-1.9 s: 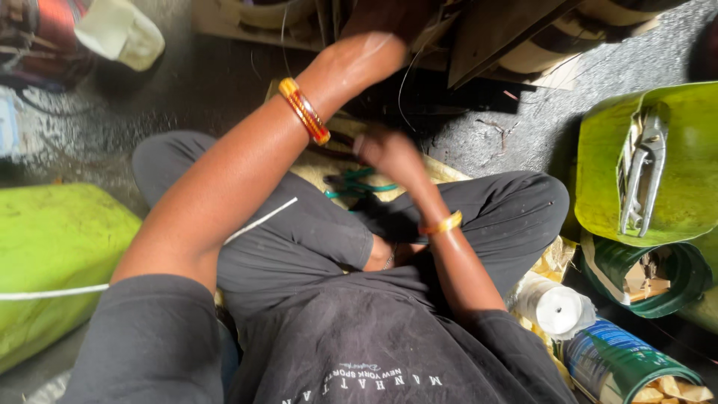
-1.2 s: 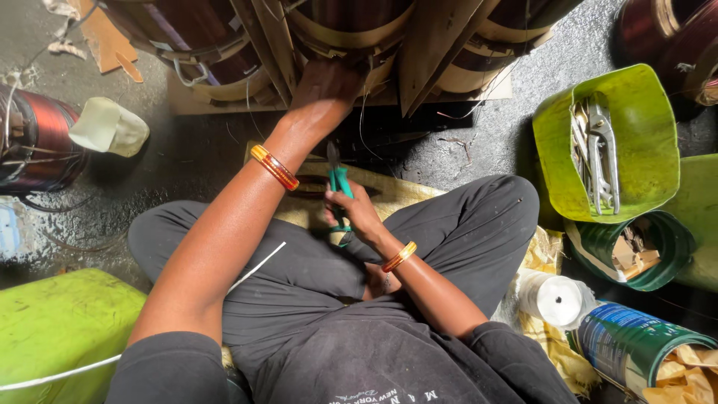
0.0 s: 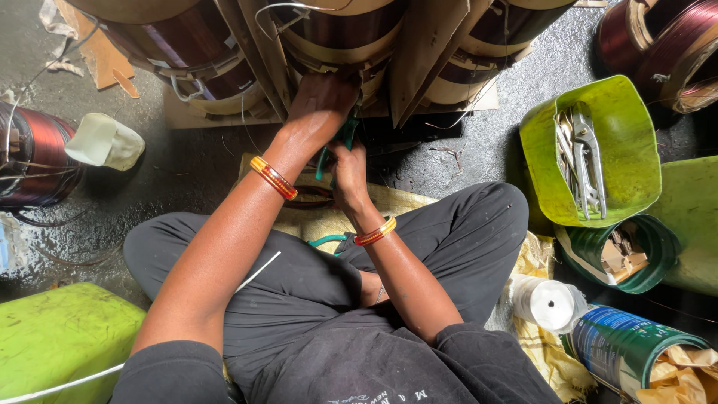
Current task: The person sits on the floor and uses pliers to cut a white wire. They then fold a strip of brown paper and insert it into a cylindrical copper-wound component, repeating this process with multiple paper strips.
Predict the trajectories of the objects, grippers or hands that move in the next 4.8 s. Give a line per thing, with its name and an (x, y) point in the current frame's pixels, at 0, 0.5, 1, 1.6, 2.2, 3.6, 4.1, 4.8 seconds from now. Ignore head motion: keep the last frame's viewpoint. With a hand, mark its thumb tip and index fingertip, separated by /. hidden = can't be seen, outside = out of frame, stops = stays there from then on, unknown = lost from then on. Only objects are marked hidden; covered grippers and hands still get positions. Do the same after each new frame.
teal-handled cutting pliers: (346, 135) (328, 203) (329, 219) (337, 213) (335, 219) (304, 238) stops
long white wire sleeve: (109, 370) (109, 370) (109, 370) (169, 311) (184, 283) (160, 298) (168, 296) (180, 296)
left hand: (348, 92)/(350, 86) (346, 92)/(352, 79) (328, 121)/(328, 99) (291, 223)/(283, 205) (316, 213)/(325, 194) (302, 187)/(306, 162) (307, 185)/(309, 158) (307, 183)/(309, 159)
right hand: (331, 143)/(326, 143) (319, 204)/(320, 215) (329, 233)/(337, 219) (329, 226)/(335, 224) (331, 230)/(326, 205) (312, 241)/(293, 219) (306, 248)/(302, 229) (303, 248)/(294, 232)

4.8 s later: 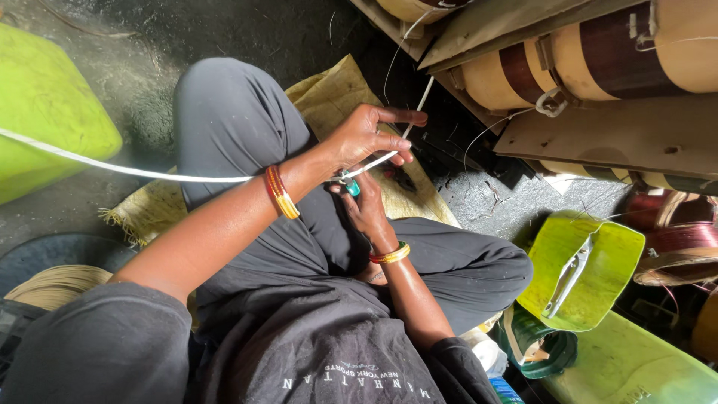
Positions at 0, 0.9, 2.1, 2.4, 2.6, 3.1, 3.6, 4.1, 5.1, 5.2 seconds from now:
teal-handled cutting pliers: (350, 185) (440, 241) hidden hidden hidden hidden hidden hidden hidden (421, 240)
long white wire sleeve: (230, 180) (258, 206) hidden hidden hidden hidden hidden hidden hidden hidden
short white sleeve piece: hidden (466, 225) (549, 258) (533, 250) (532, 249) (572, 235) (588, 233) (615, 222) (628, 212) (628, 212)
short white sleeve piece: hidden (385, 241) (510, 194) (514, 197) (512, 199) (508, 196) (503, 190) (507, 198) (487, 208) (489, 233)
left hand: (407, 141)/(422, 117) (414, 237)/(433, 236) (569, 169)/(561, 172) (570, 175)/(563, 176) (570, 176)/(564, 176) (569, 171)/(565, 172) (564, 162)/(558, 165) (567, 173)/(558, 177) (548, 162)/(547, 181) (551, 180)/(551, 195)
right hand: (338, 188)/(342, 168) (442, 219)/(435, 208) (523, 230)/(534, 214) (505, 226)/(514, 209) (507, 225)/(515, 208) (555, 198)/(559, 186) (565, 196)/(563, 187) (577, 202)/(566, 190) (545, 220)/(537, 206) (522, 218)/(528, 202)

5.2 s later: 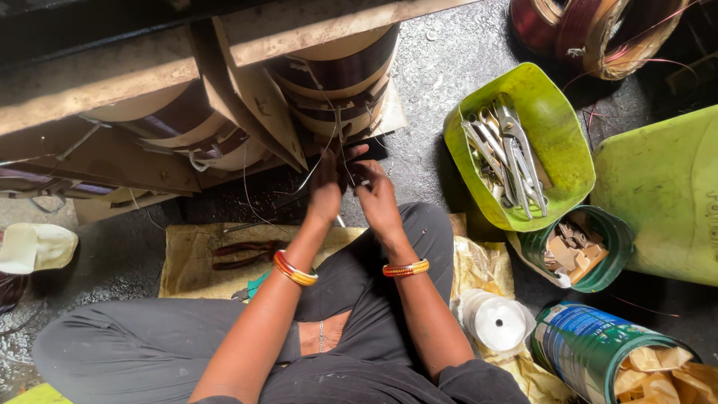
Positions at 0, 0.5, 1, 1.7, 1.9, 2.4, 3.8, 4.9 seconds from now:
short white sleeve piece: (340, 220) (370, 184) (385, 212) (367, 195) (375, 172) (376, 158) (374, 143) (369, 129)
left hand: (323, 147)/(358, 146) (344, 132)/(360, 130) (354, 121)/(360, 130) (354, 118)/(362, 127) (357, 122)/(364, 118) (361, 121)/(366, 121) (362, 122)/(361, 122) (361, 115)/(367, 114)
right hand: (357, 182)/(347, 169) (376, 180)/(375, 178) (389, 189)/(388, 181) (369, 173)/(370, 161) (371, 144)/(380, 140) (371, 128)/(381, 125) (382, 154)/(367, 161) (372, 148)/(367, 145)

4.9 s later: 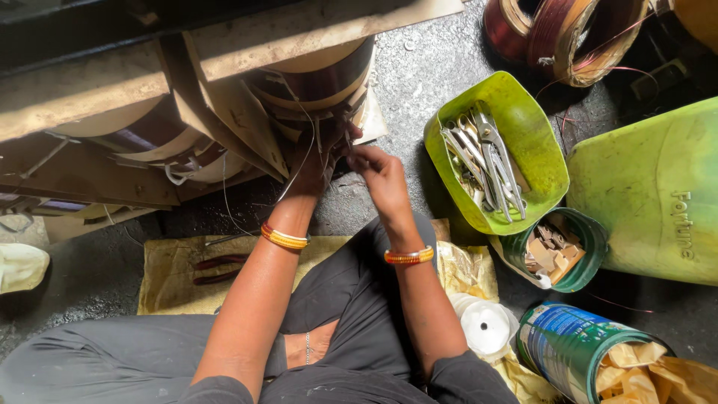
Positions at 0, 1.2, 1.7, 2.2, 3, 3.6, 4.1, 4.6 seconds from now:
left hand: (339, 126)/(346, 124) (357, 121)/(342, 121) (333, 154)/(332, 141) (358, 137)/(358, 129) (351, 130)/(356, 124) (353, 134)/(356, 128) (350, 129)/(352, 124) (349, 129)/(350, 121)
right hand: (352, 159)/(347, 156) (352, 150)/(345, 149) (362, 133)/(353, 137) (361, 142)/(356, 134) (354, 135)/(344, 138) (360, 144)/(360, 142) (373, 139)/(380, 135) (362, 132)/(354, 139)

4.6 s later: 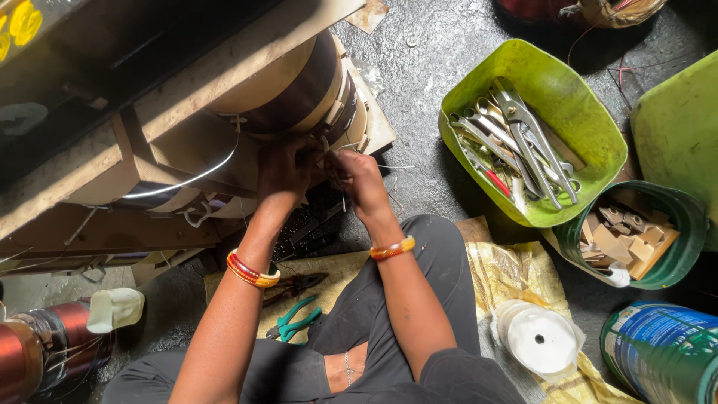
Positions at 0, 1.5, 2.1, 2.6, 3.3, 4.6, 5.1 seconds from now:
right hand: (338, 152)/(333, 160) (337, 156)/(335, 155) (337, 154)/(333, 159) (337, 162)/(341, 157) (335, 160)/(337, 155) (362, 172)/(365, 178) (309, 317)/(303, 303)

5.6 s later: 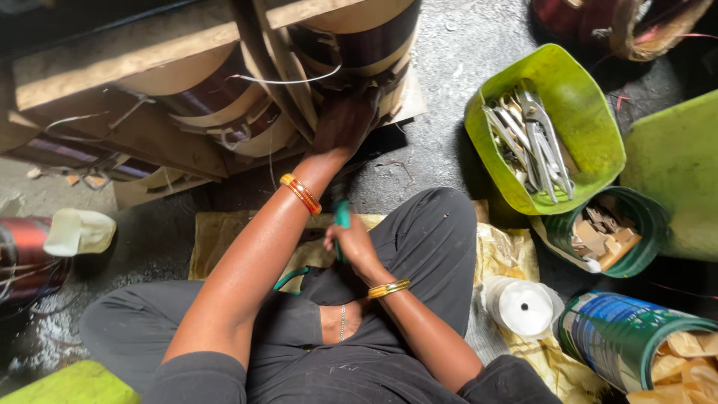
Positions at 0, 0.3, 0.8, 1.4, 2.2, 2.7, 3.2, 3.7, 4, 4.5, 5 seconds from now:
teal-handled cutting pliers: (341, 215) (370, 162) (369, 154) (364, 156) (325, 269) stops
brown paper strip: (684, 370) (684, 370) (684, 370) (684, 370) (684, 370) (655, 357) (590, 336) (484, 320) (389, 283) (402, 282) (444, 283)
left hand: (372, 101)/(373, 95) (370, 112)/(373, 98) (363, 118)/(371, 100) (361, 119)/(369, 100) (303, 103)/(296, 96) (435, 239)/(452, 223) (580, 326)/(581, 289) (410, 287)/(427, 280) (286, 258)/(291, 252) (307, 267)/(315, 258) (414, 273)/(414, 263)
right hand: (331, 232)/(326, 229) (356, 183)/(347, 175) (356, 174)/(346, 169) (359, 169)/(351, 166) (303, 261)/(303, 249) (663, 353)/(668, 370) (502, 338)/(504, 333) (488, 346)/(509, 295) (461, 317)/(466, 292) (495, 285)/(494, 278) (492, 272)/(498, 268)

